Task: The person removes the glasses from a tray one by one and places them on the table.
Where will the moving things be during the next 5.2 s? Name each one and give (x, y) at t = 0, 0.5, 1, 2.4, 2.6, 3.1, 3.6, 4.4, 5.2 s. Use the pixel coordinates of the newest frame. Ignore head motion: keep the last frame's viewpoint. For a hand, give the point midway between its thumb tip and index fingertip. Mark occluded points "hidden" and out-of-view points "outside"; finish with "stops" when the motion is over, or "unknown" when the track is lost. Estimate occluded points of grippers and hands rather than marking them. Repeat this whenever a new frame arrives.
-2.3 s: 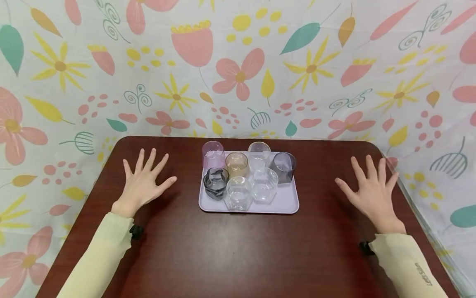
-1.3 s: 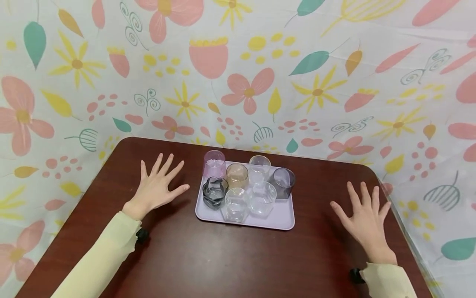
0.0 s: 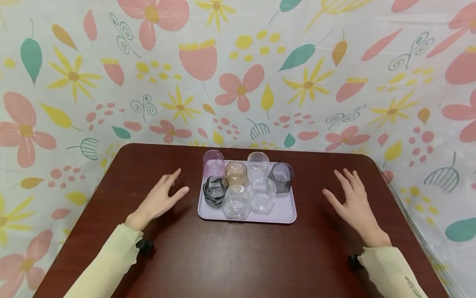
smoky gray hexagonal glass: (280, 177) (280, 177) (280, 177) (298, 160) (306, 156) (304, 154) stops
left hand: (191, 180) (201, 191) (207, 195) stops
right hand: (338, 182) (312, 175) (298, 175) (309, 155) (317, 150) (315, 146) (315, 146) (321, 153) (294, 180)

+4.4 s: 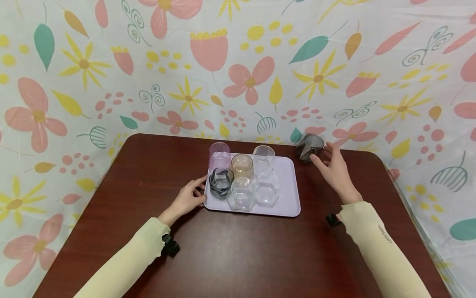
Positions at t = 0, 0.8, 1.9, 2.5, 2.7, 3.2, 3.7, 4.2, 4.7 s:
clear hexagonal glass: (266, 189) (266, 189) (268, 188) (270, 189) (274, 189) (293, 185) (313, 177) (327, 173) (335, 165)
right hand: (329, 149) (300, 176) (277, 185) (279, 186) (284, 185) (304, 181) (325, 174) (339, 170) (347, 163)

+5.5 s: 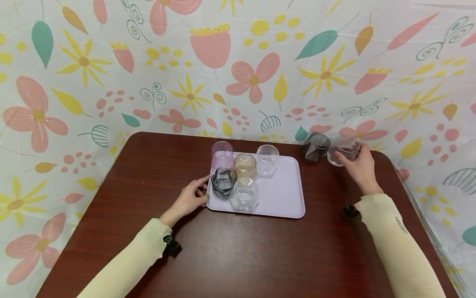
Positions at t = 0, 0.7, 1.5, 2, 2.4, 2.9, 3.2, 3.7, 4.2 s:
right hand: (356, 147) (357, 147) (359, 155) (342, 159) (322, 160) (301, 159) (292, 158) (279, 155) (276, 155)

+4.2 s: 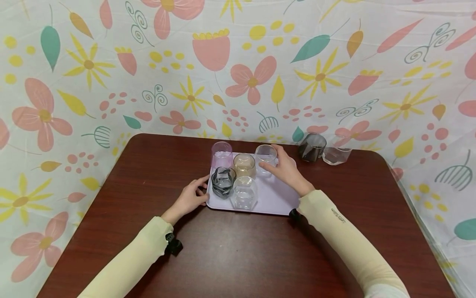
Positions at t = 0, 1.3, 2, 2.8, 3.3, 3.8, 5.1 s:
gold-rimmed clear glass: (266, 160) (277, 167) (294, 171) (324, 176) (342, 178) (355, 174) (366, 154)
right hand: (274, 154) (286, 161) (305, 165) (336, 172) (355, 173) (368, 170) (382, 147)

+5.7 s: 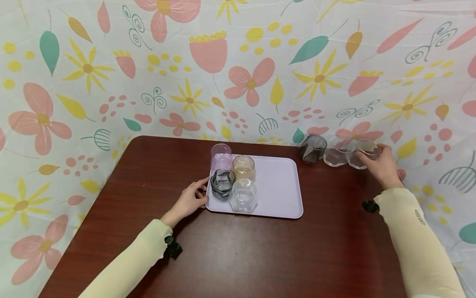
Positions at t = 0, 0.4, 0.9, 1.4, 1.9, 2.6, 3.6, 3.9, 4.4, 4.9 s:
right hand: (379, 148) (379, 147) (383, 149) (385, 152) (373, 156) (342, 166) (292, 178) (276, 182) (258, 189) (254, 192)

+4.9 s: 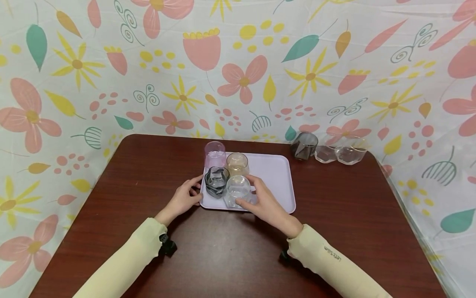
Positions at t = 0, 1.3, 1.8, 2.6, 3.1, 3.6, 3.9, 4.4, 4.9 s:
iridescent clear hexagonal glass: (238, 192) (241, 193) (250, 192) (270, 187) (285, 181) (306, 176) (319, 174) (338, 174) (355, 172)
right hand: (249, 188) (251, 189) (260, 188) (281, 181) (298, 177) (318, 172) (333, 171) (352, 170) (369, 169)

